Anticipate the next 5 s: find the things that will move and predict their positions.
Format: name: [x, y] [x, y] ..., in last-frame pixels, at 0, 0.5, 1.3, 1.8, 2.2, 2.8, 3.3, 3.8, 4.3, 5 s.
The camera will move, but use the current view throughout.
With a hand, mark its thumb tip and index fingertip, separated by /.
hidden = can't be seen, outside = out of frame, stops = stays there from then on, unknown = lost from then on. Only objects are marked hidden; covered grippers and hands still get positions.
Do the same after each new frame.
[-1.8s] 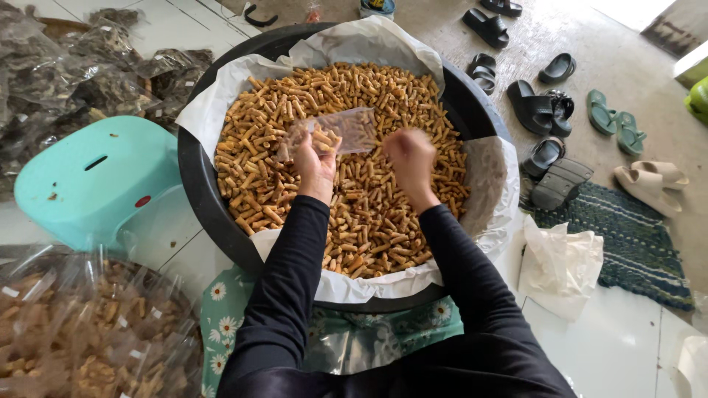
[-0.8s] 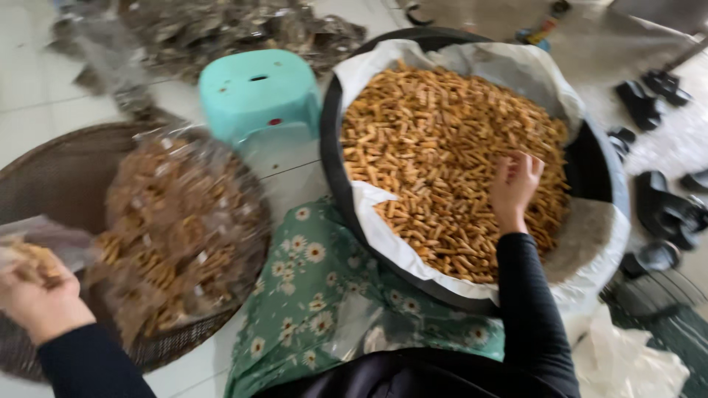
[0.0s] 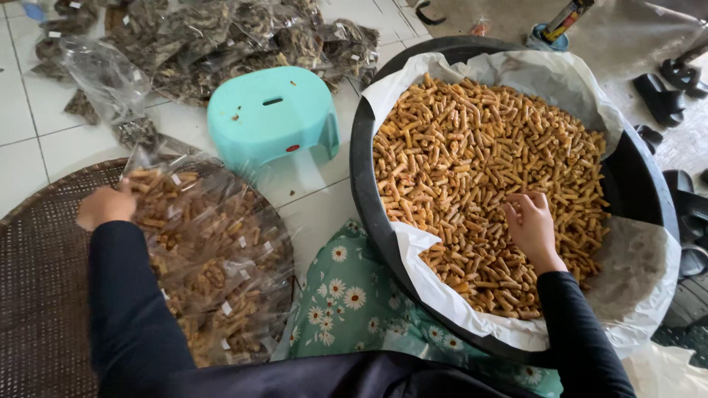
clear plastic snack bag: [158, 186] [166, 198] hidden hidden hidden hidden hidden hidden hidden hidden
clear plastic snack bag: hidden hidden [453, 309] [520, 121] [506, 158] [510, 139] [517, 163] [497, 172] [508, 165] [508, 158]
left hand: [129, 169]/[114, 203] [407, 348]/[412, 331] [403, 328]/[409, 323] [529, 135]/[529, 124] [502, 138]/[494, 140] [526, 145]/[514, 136] [501, 142]/[520, 140] [502, 135]/[479, 112] [461, 144]/[473, 150] [455, 145]/[466, 149]
right hand: [507, 206]/[510, 198] [516, 200]/[520, 193] [514, 198]/[520, 193] [540, 187]/[545, 181] [547, 190]/[550, 181] [523, 204]/[528, 168] [513, 201]/[521, 172] [499, 216]/[499, 191] [494, 315]/[488, 255] [534, 277]/[532, 273]

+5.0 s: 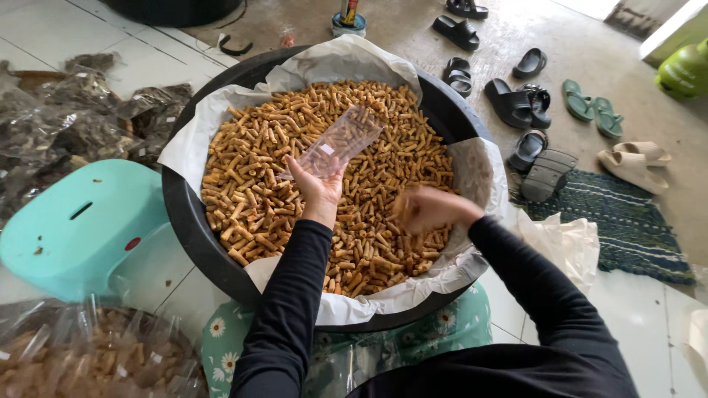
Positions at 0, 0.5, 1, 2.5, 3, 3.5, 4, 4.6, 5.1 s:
clear plastic snack bag: [338, 144] [345, 144] [336, 152] [331, 139] [327, 147] [328, 148] [329, 142] [323, 132] outside
handful of fried snack sticks: [403, 208] [376, 90] [331, 149] hidden hidden hidden hidden hidden hidden
left hand: [284, 156]/[305, 152] [292, 156]/[317, 148] [280, 149]/[318, 130] [283, 159]/[307, 144] [296, 135]/[303, 129] [293, 147]/[298, 139] [303, 154]/[311, 138] [290, 136]/[305, 131] outside
right hand: [406, 230]/[404, 227] [365, 101]/[380, 77] [369, 195]/[359, 180] [357, 113]/[348, 110] [383, 270]/[360, 243] [388, 161]/[385, 159] [354, 121]/[352, 107] [352, 124]/[332, 118] [363, 159]/[358, 164]

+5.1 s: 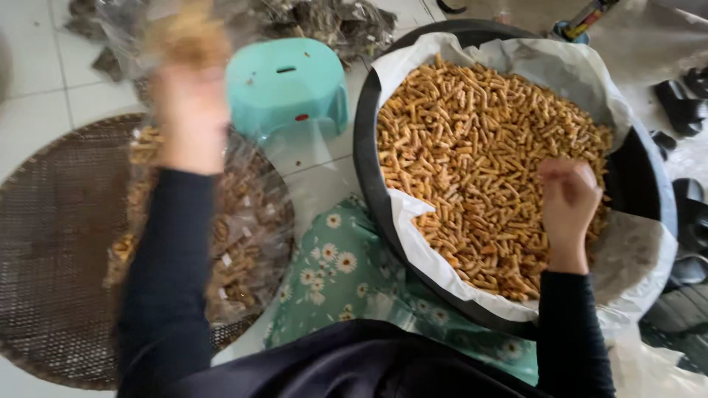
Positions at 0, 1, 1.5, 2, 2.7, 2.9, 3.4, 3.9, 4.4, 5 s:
clear plastic snack bag: hidden hidden hidden [423, 365] [516, 100] [514, 124] [525, 124] [552, 127] [534, 169] [532, 167]
left hand: [173, 37]/[185, 24] [381, 309]/[378, 282] [390, 311]/[394, 308] outside/[411, 397] [529, 127]/[513, 102] [516, 156]/[494, 134] [526, 132]/[512, 130] [538, 178]/[518, 182] [528, 150]/[542, 142] [526, 143]/[544, 118]
right hand: [552, 173]/[544, 174] [519, 194]/[514, 189] [510, 194]/[509, 189] [516, 193]/[514, 188] [545, 183]/[543, 176] [583, 181]/[595, 170] [542, 191]/[545, 172] [525, 195]/[530, 158] [507, 186]/[512, 155] [518, 229]/[516, 180]

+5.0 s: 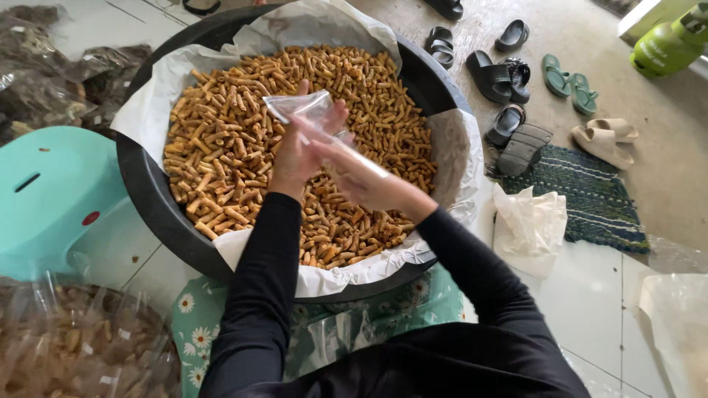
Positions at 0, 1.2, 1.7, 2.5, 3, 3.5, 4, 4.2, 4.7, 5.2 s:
clear plastic snack bag: [321, 130] [321, 131] [312, 124] [312, 119] [304, 115] [309, 119] [298, 126] [297, 124] [288, 123] outside
handful of fried snack sticks: hidden [390, 216] [381, 133] [297, 129] [284, 137] hidden hidden hidden hidden hidden
handful of fried snack sticks: hidden hidden hidden hidden [368, 212] [352, 67] hidden hidden hidden hidden
left hand: [293, 117]/[306, 81] [271, 122]/[281, 121] [262, 127]/[279, 129] [247, 130]/[286, 117] [238, 133]/[271, 124] [243, 135]/[282, 117] [245, 127]/[267, 107] [246, 113]/[269, 103] [258, 107]/[273, 107] outside
right hand: [348, 188]/[317, 148] [396, 235]/[392, 218] [382, 149]/[380, 142] [362, 94]/[368, 96] [376, 227]/[355, 209] [343, 83]/[347, 63] [374, 100]/[377, 95] [364, 113]/[367, 106] [375, 104]/[378, 99] [360, 116]/[361, 114]

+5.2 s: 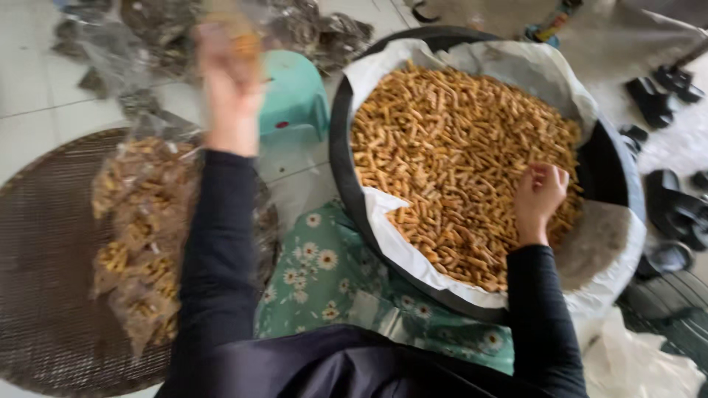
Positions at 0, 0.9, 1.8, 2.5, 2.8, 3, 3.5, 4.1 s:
clear plastic snack bag: [234, 33] [125, 223] hidden hidden hidden hidden hidden hidden
clear plastic snack bag: hidden hidden hidden [508, 102] [501, 106] [500, 105] [511, 83] [509, 90]
left hand: [202, 9]/[210, 34] [101, 214]/[100, 237] [354, 309]/[359, 307] [493, 134]/[489, 118] [501, 111]/[493, 115] [501, 131]/[491, 123] [512, 140]/[506, 94] [507, 148]/[522, 109]
right hand: [530, 168]/[532, 166] [515, 177]/[515, 175] [512, 170]/[516, 169] [529, 166]/[530, 163] [537, 167]/[541, 157] [507, 171]/[506, 153] [510, 185]/[515, 148] [501, 182]/[499, 149]

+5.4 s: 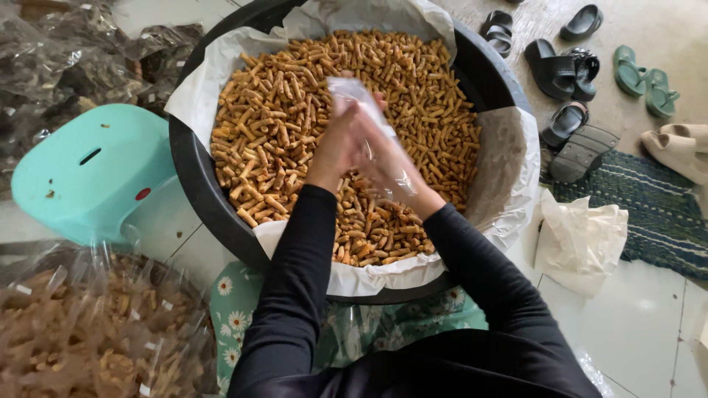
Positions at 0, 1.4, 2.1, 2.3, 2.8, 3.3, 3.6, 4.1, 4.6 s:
clear plastic snack bag: [371, 135] [355, 111] [344, 98] [338, 98] [341, 99] [341, 96] [345, 96] [348, 102] [338, 111]
handful of fried snack sticks: hidden [433, 59] [322, 119] [315, 120] [316, 121] [317, 122] [323, 122] hidden hidden
handful of fried snack sticks: hidden hidden hidden hidden hidden [378, 218] [421, 89] [381, 82] hidden
left hand: [354, 105]/[360, 76] [299, 115]/[327, 110] [284, 111]/[317, 105] [279, 109]/[312, 100] [280, 110]/[312, 104] [283, 112]/[321, 102] [285, 114]/[316, 102] [292, 115]/[314, 111] [287, 90]/[306, 86]
right hand: [356, 158]/[354, 120] [416, 78]/[413, 61] [393, 158]/[389, 154] [355, 175]/[349, 143] [371, 265]/[347, 232] [382, 242]/[370, 221] [414, 99]/[420, 91] [392, 61]/[386, 53] [393, 185]/[392, 182]

